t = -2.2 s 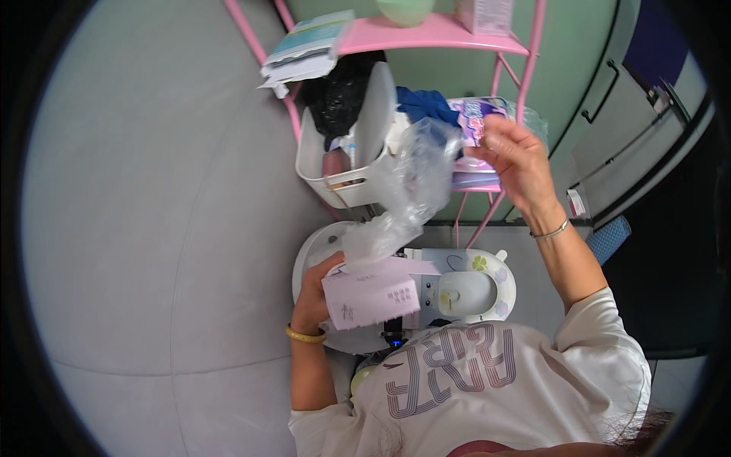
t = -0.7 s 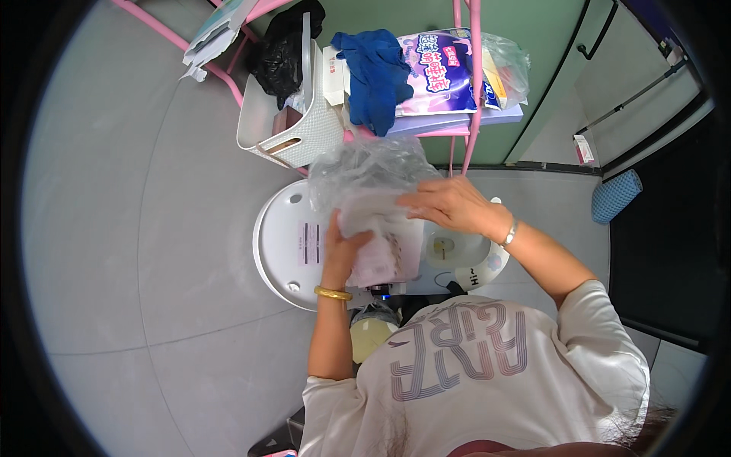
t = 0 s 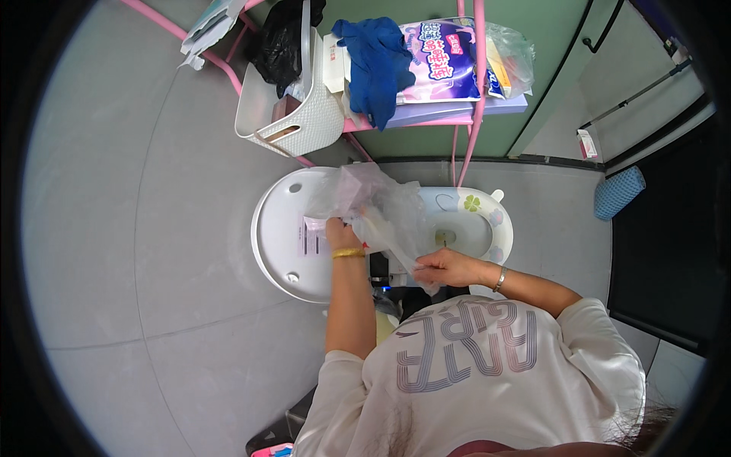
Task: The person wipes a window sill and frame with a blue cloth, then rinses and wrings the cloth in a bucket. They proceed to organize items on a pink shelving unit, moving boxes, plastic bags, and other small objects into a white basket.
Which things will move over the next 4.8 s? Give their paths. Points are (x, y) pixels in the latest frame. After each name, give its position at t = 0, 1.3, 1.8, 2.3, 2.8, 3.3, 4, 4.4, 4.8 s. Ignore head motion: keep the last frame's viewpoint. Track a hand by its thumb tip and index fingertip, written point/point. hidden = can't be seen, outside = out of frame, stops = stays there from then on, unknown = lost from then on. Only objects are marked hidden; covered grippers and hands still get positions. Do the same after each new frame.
clear plastic bag: (388, 217) (406, 250) (355, 221) (337, 213) (312, 192) (312, 189) (332, 194) (339, 228) (398, 203)
pale pink cardboard box: (360, 194) (389, 276) hidden hidden hidden hidden (315, 223) (329, 237) (357, 227)
black plastic bag: (278, 46) (278, 46) (277, 59) (270, 62) (298, 43) (283, 50) (436, 61) (400, 174) (415, 209)
left hand: (345, 207)/(348, 197) (372, 280)/(372, 277) (347, 266)/(349, 256) (305, 210)/(297, 195) (278, 135)/(270, 122) (277, 132)/(274, 120) (305, 201)/(302, 180) (320, 210)/(314, 184) (383, 235)/(381, 210)
right hand: (421, 270)/(420, 271) (326, 100)/(303, 88) (276, 35)/(276, 32) (309, 70)/(305, 56) (313, 30)/(309, 20) (287, 27)/(289, 23) (435, 66)/(438, 53) (392, 196)/(388, 176) (392, 245)/(396, 240)

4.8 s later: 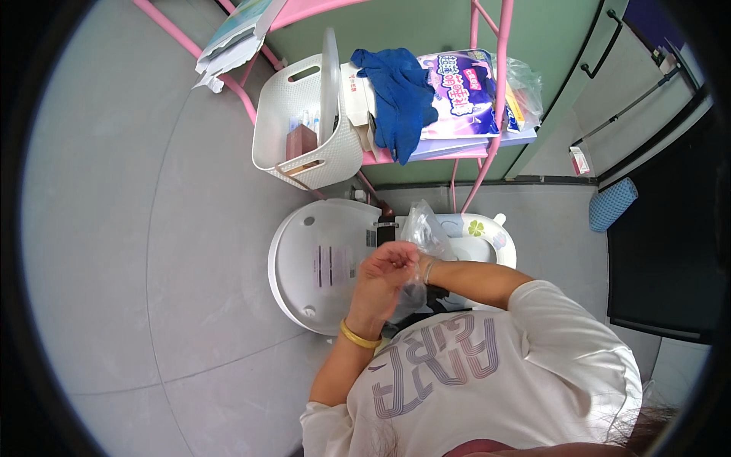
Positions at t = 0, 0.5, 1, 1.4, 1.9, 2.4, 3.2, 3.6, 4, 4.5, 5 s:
clear plastic bag: (423, 240) (423, 239) (413, 226) (352, 244) (344, 218) (354, 224) (354, 207) (375, 218) (407, 223) (402, 232) (407, 231)
pale pink cardboard box: (377, 263) (397, 252) (389, 259) (345, 256) (334, 214) (338, 226) (342, 203) (359, 221) (386, 224) (378, 232) (383, 222)
black plastic bag: (425, 242) (435, 266) (423, 264) (360, 234) (353, 188) (365, 210) (371, 182) (391, 212) (415, 241) (402, 255) (410, 245)
translucent plastic lid: (330, 82) (330, 82) (330, 82) (330, 82) (323, 78) (269, 111) (310, 87) stops
white woven plastic basket: (306, 131) (306, 131) (306, 131) (306, 131) (301, 135) (298, 132) (303, 114) (300, 121) stops
blue cloth: (397, 98) (397, 98) (397, 98) (397, 98) (397, 98) (397, 98) (389, 97) (405, 85) (433, 91) stops
white box with red print: (355, 101) (355, 101) (355, 101) (355, 101) (355, 101) (355, 101) (355, 101) (355, 101) (350, 108) (353, 113) (356, 117)
left hand: (410, 271)/(407, 248) (394, 290)/(394, 280) (382, 264)/(388, 256) (315, 210)/(318, 203) (280, 174)/(307, 169) (278, 172)/(306, 167) (284, 155)/(309, 154) (335, 180)/(335, 175) (373, 173)/(373, 168) (354, 173)/(356, 170) (369, 168)/(355, 150)
right hand: (403, 275)/(406, 269) (436, 248)/(437, 243) (426, 247)/(425, 243) (350, 97)/(369, 76) (352, 41)/(356, 49) (260, 67)/(273, 73) (377, 126)/(388, 77) (425, 70)/(409, 52) (364, 126)/(387, 118) (372, 94)/(390, 102) (390, 118)/(409, 124)

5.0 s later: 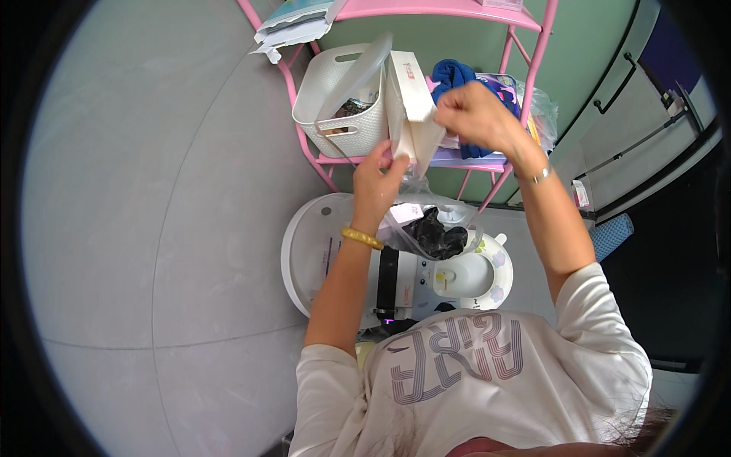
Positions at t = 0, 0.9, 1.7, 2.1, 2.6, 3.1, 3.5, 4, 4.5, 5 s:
clear plastic bag: (428, 225) (431, 281) (388, 262) (426, 268) (412, 282) (403, 268) (400, 263) (396, 261) (409, 246) (421, 231)
pale pink cardboard box: (407, 214) hidden hidden (404, 273) (387, 287) (381, 279) (376, 273) (376, 272) hidden hidden
black plastic bag: (435, 234) (447, 289) (436, 295) (429, 299) (412, 304) (398, 294) (398, 293) (398, 292) (442, 277) (436, 236)
blue cloth: (463, 91) (463, 91) (463, 91) (463, 91) (463, 91) (463, 91) (463, 91) (467, 105) (388, 234) (382, 260)
white box with red print: (409, 109) (455, 253) (434, 247) (424, 243) (404, 264) (390, 247) (388, 247) (387, 245) (395, 239) (403, 233)
white box with red print: (417, 96) (417, 96) (417, 96) (417, 96) (409, 89) (436, 97) (333, 73) (352, 80) stops
pink and purple soft package: (493, 103) (493, 103) (493, 103) (493, 103) (493, 103) (493, 103) (493, 103) (493, 103) (493, 103) (469, 94)
left hand: (403, 160)/(391, 143) (400, 246)/(399, 223) (432, 265)/(442, 256) (378, 260)/(381, 255) (381, 256)/(387, 251) (367, 250)/(374, 245) (366, 249)/(371, 244) (355, 252)/(361, 246) (377, 218)/(388, 208) (375, 248)/(376, 238)
right hand: (438, 116)/(450, 125) (490, 267)/(480, 240) (400, 281)/(391, 276) (432, 208)/(434, 200) (415, 108)/(416, 98) (488, 79)/(482, 71) (374, 52)/(372, 50) (462, 103)/(471, 78) (406, 227)/(399, 199) (477, 114)/(466, 95)

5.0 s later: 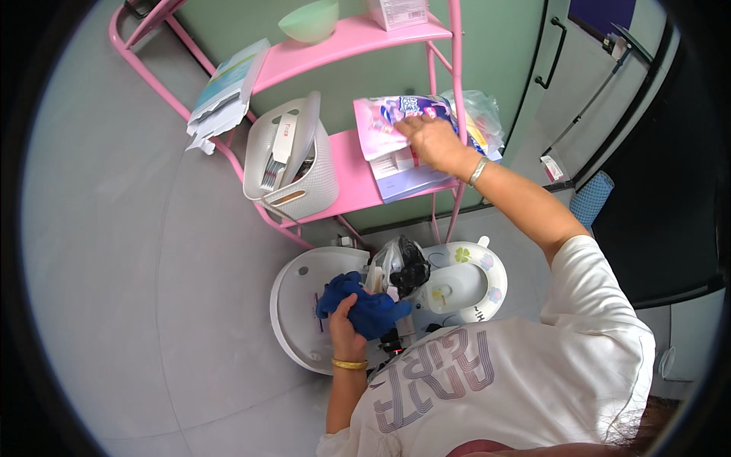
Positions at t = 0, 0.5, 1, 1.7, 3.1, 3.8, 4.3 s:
clear plastic bag: (394, 268) (412, 278) (410, 281) (408, 285) (397, 281) (420, 274) (457, 262)
black plastic bag: (410, 268) (433, 289) (441, 261) (430, 296) (418, 289) (439, 287) (475, 278)
blue cloth: (363, 306) (373, 298) (402, 297) (378, 310) (360, 316) (385, 309) (420, 278)
white box with red print: (375, 278) hidden hidden hidden (381, 292) hidden hidden
pink and purple soft package: (400, 126) (369, 178) (376, 238) (368, 183) (281, 126) stops
clear bag of medicine boxes: (477, 123) (477, 123) (477, 123) (477, 123) (477, 123) (468, 117) (499, 117)
left hand: (355, 296)/(354, 287) (338, 281)/(363, 270) (358, 281)/(358, 261) (362, 296)/(372, 285) (345, 307)/(352, 298) (370, 299)/(374, 288) (418, 264)/(420, 253)
right hand: (417, 139)/(401, 123) (411, 189)/(386, 179) (439, 261)/(431, 213) (413, 163)/(404, 160) (480, 102)/(491, 95) (469, 107)/(483, 100) (505, 120)/(505, 113)

